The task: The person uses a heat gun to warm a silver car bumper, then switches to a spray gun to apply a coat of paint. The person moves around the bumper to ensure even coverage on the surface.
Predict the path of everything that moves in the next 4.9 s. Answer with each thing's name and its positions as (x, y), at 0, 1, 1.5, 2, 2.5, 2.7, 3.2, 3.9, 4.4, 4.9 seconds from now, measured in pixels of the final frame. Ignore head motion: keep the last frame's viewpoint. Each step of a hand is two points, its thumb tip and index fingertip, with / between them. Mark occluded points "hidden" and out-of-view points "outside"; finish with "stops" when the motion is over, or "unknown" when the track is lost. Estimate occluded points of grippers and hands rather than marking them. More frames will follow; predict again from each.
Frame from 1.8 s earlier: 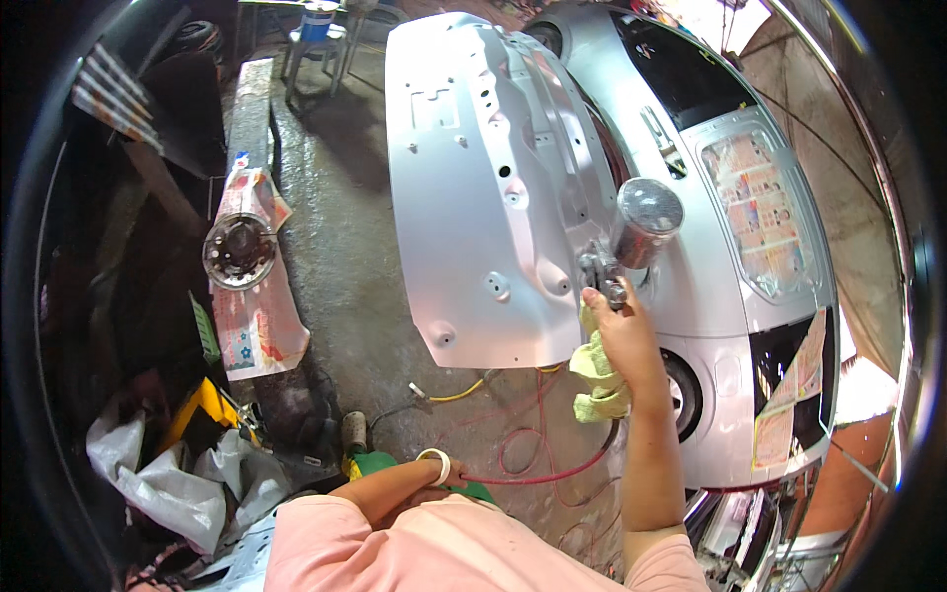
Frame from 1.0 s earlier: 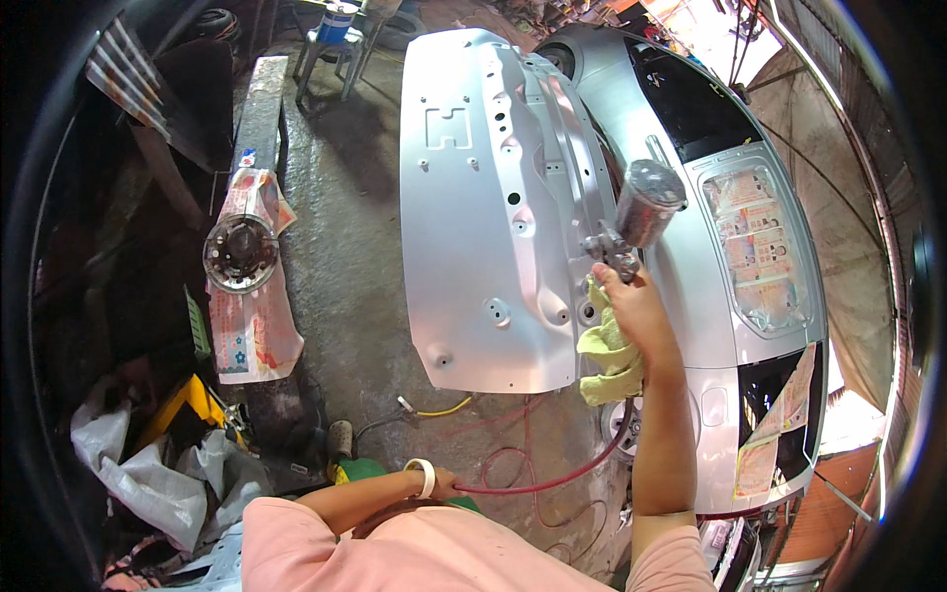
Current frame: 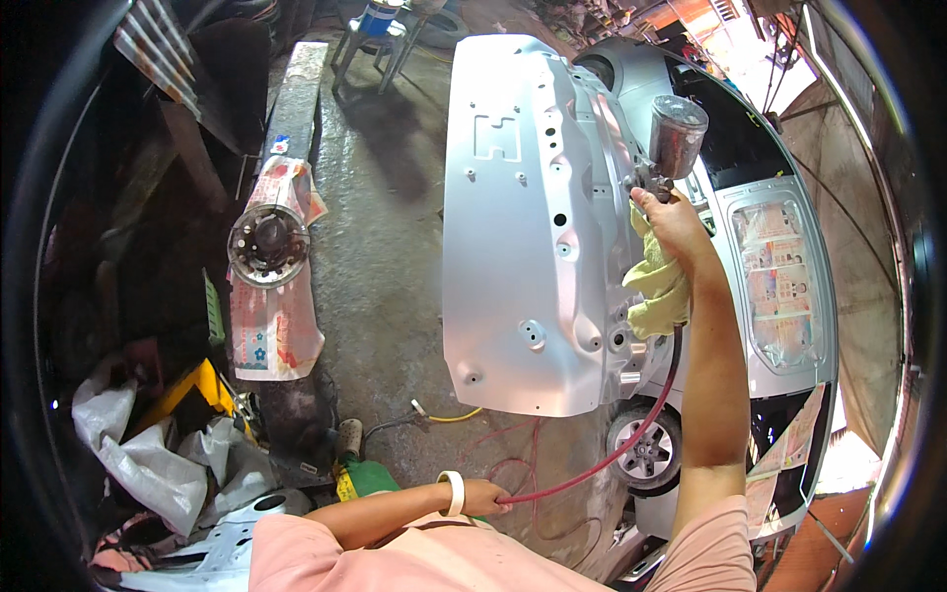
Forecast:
metal spray gun with paint cup and yellow rag: (661, 172) (637, 117) (493, 70) (729, 150) (724, 508) (653, 551) (679, 517) (708, 386) (710, 360) (709, 340)
red air hose: (595, 471) (606, 435) (571, 389) (639, 440) (520, 552) (496, 519) (551, 502) (594, 447) (611, 445) (623, 428)
left hand: (511, 511)/(508, 509) (539, 509)/(540, 509) (548, 497)/(550, 499) (564, 526)/(575, 508) (486, 501)/(478, 493) (490, 486)/(480, 478) (547, 477)/(535, 474) (585, 458)/(573, 465) (614, 473)/(606, 481) (629, 453)/(620, 460)
right hand: (630, 190)/(632, 197) (612, 134)/(617, 138) (469, 88)/(472, 89) (711, 154)/(708, 172) (713, 516)/(710, 515) (643, 556)/(637, 556) (679, 519)/(668, 519) (708, 395)/(700, 391) (712, 371)/(703, 363) (710, 351)/(703, 349)

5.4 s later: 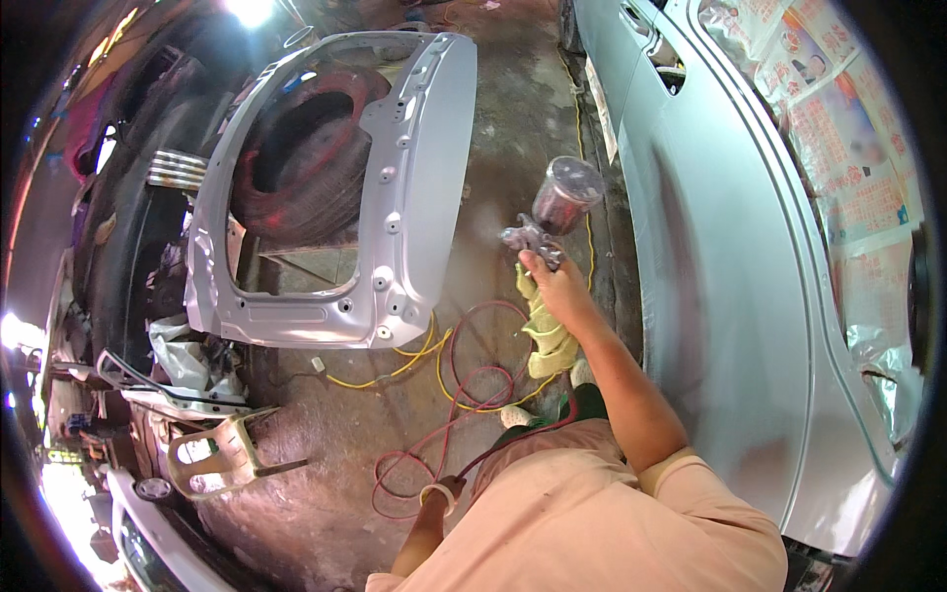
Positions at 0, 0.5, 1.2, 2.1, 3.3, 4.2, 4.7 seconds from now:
metal spray gun with paint cup and yellow rag: (546, 234) (553, 168) (546, 105) (540, 62) (512, 12) (448, 13) (393, 142)
red air hose: (503, 443) (525, 409) (546, 359) (551, 301) (549, 219) (564, 166) (591, 271)
left hand: (467, 480)/(461, 482) (487, 455)/(481, 462) (498, 410)/(493, 417) (506, 365)/(504, 373) (522, 294)/(521, 300) (559, 234)/(564, 247) (546, 345)/(544, 349)
right hand: (526, 254)/(529, 250) (535, 184)/(538, 184) (537, 113)/(535, 117) (531, 65)/(533, 76) (503, 14)/(504, 25) (442, 22)/(448, 26) (413, 159)/(412, 141)

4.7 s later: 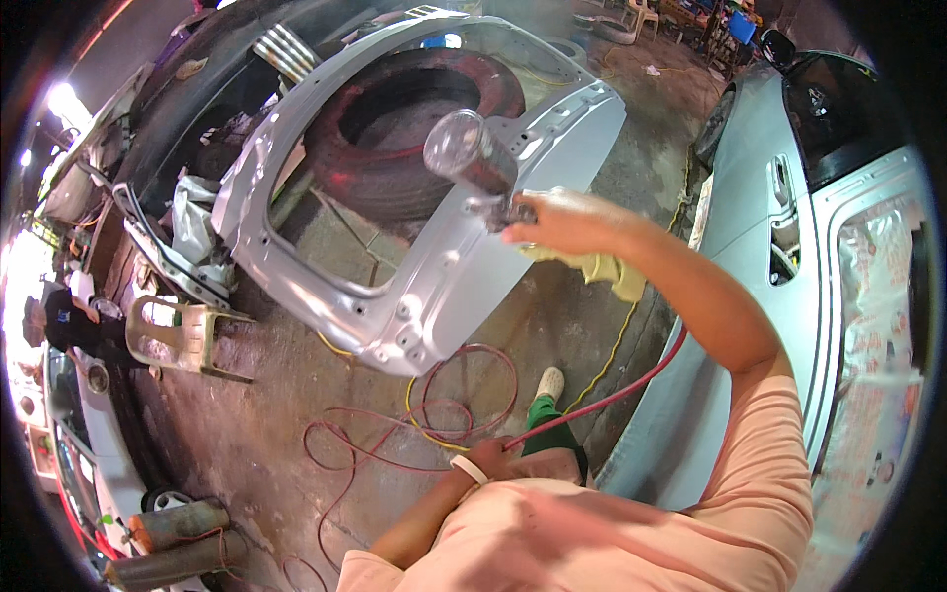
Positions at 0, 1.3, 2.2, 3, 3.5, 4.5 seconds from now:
metal spray gun with paint cup and yellow rag: (496, 200) (620, 261) (677, 102) (676, 41) (613, 2) outside
red air hose: (599, 406) (529, 394) (628, 265) (627, 161) (610, 112) (530, 70)
left hand: (519, 447)/(516, 445) (476, 420)/(464, 427) (587, 274)/(577, 284) (623, 167)/(619, 177) (600, 117)/(599, 119) (539, 76)/(538, 79)
right hand: (506, 238)/(516, 207) (615, 275)/(616, 264) (683, 104)/(672, 115) (680, 49)/(674, 47) (621, 8)/(618, 9) outside

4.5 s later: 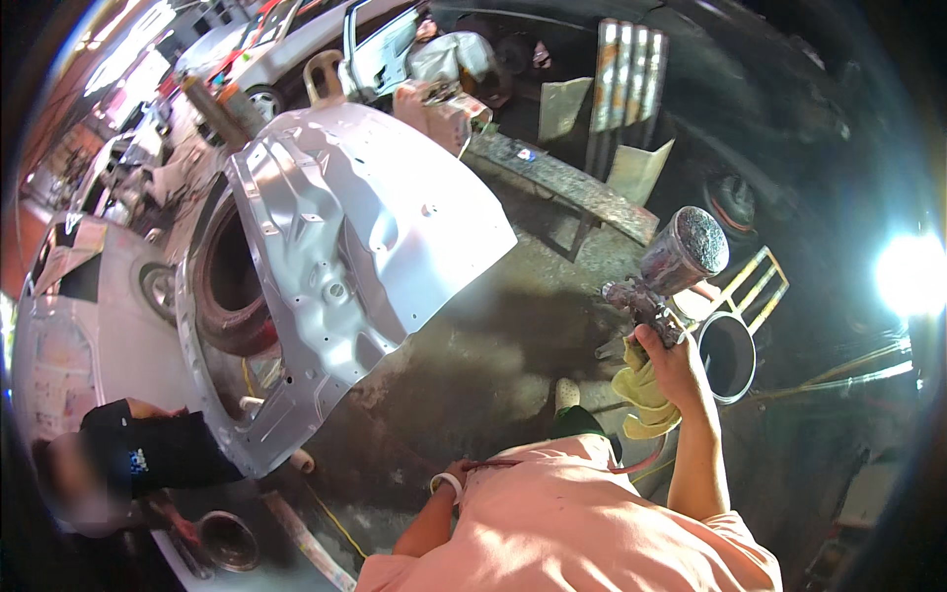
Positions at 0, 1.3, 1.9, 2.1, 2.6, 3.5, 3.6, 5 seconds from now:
metal spray gun with paint cup and yellow rag: (654, 296) (565, 248) (575, 250) (580, 250) (596, 212) (540, 185) (537, 184) (534, 113)
red air hose: (511, 463) (596, 346) (610, 372) (614, 378) (620, 391) (597, 411) (598, 410) (612, 358)
left hand: (475, 469)/(477, 466) (424, 285)/(406, 267) (428, 283)/(413, 271) (445, 306)/(426, 305) (576, 380)/(584, 374) (512, 460)/(509, 467) (513, 460)/(510, 467) (524, 432)/(521, 442)
right hand: (640, 329)/(642, 322) (552, 289)/(556, 271) (562, 287)/(565, 273) (570, 287)/(571, 275) (592, 244)/(588, 249) (545, 199)/(542, 202) (545, 201)/(539, 204) (521, 129)/(526, 134)

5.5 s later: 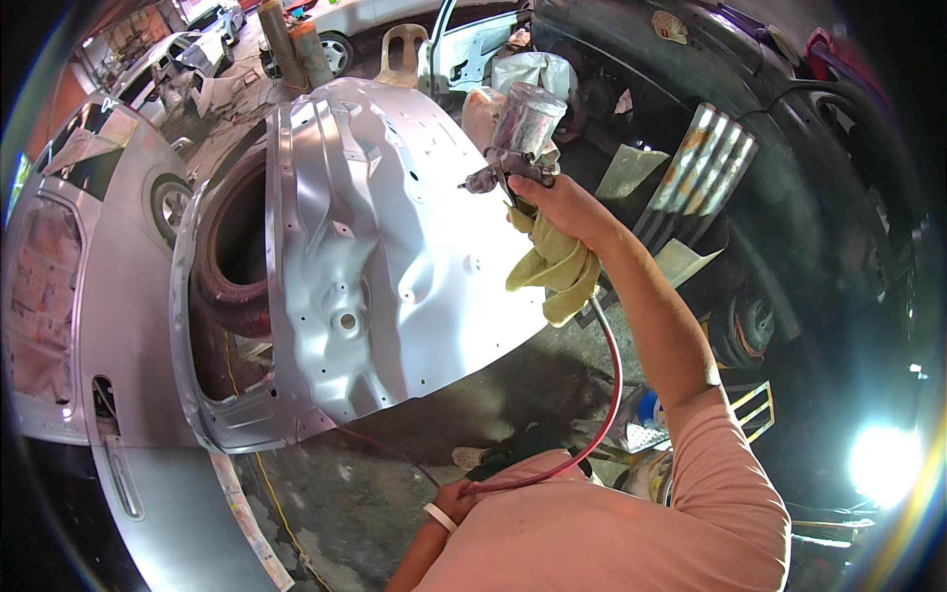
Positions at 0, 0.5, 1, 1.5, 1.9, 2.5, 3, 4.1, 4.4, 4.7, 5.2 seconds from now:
metal spray gun with paint cup and yellow rag: (512, 160) (580, 149) (512, 110) (508, 104) (494, 87) (443, 69) (482, 59) (535, 92) (532, 104) (567, 175) (685, 270)
red air hose: (577, 456) (596, 410) (602, 375) (587, 351) (582, 326) (562, 297) (549, 251) (607, 283) (595, 290) (627, 355) (620, 489)
left hand: (476, 489)/(474, 490) (495, 468)/(488, 466) (512, 449)/(503, 449) (514, 445)/(507, 445) (520, 429)/(513, 440) (531, 407)/(530, 430) (543, 360)/(547, 379) (577, 372)/(566, 386) (589, 362)/(581, 386) (576, 412)/(563, 429) (512, 511)/(492, 514)
right hand: (513, 184)/(510, 192) (563, 164)/(566, 167) (513, 124)/(515, 130) (498, 117)/(502, 120) (487, 96)/(490, 101) (440, 77)/(445, 89) (465, 67)/(472, 70) (533, 110)/(534, 107) (526, 123)/(528, 115) (579, 197)/(580, 180) (674, 293)/(671, 290)

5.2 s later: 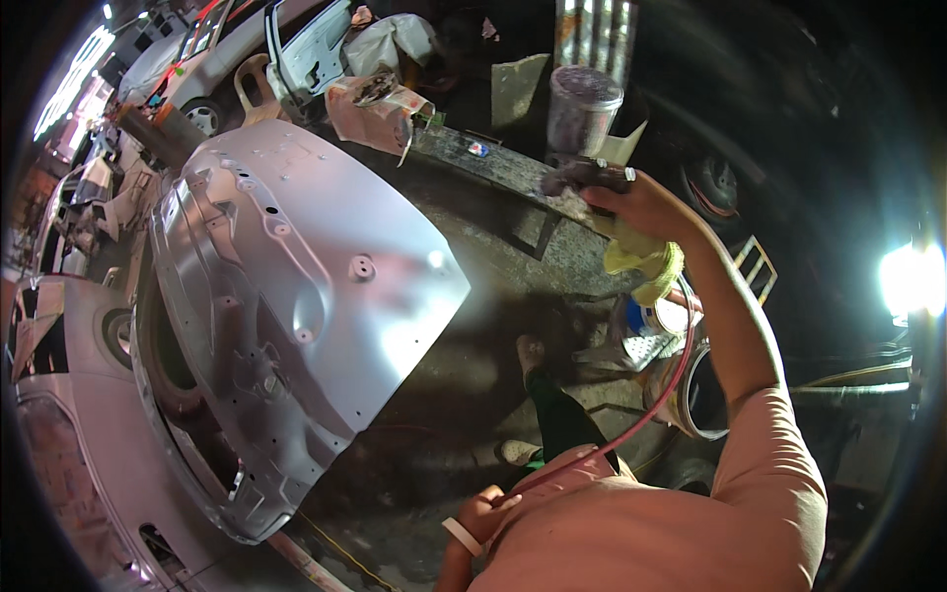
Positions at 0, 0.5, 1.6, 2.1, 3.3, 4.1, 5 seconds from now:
metal spray gun with paint cup and yellow rag: (584, 166) (553, 307) (608, 328) (677, 251) (383, 65) (296, 85) (246, 78)
red air hose: (629, 431) (568, 486) (542, 475) (537, 421) (513, 231) (431, 152) (385, 126)
left hand: (520, 498)/(503, 506) (477, 537)/(465, 544) (480, 532)/(477, 529) (480, 484)/(477, 490) (515, 330)/(509, 335) (462, 187)/(464, 194) (423, 148)/(426, 155)
right hand: (582, 199)/(580, 196) (550, 345)/(560, 312) (590, 360)/(600, 341) (661, 278)/(655, 273) (393, 80)/(389, 80) (301, 89)/(301, 92) (246, 80)/(250, 86)

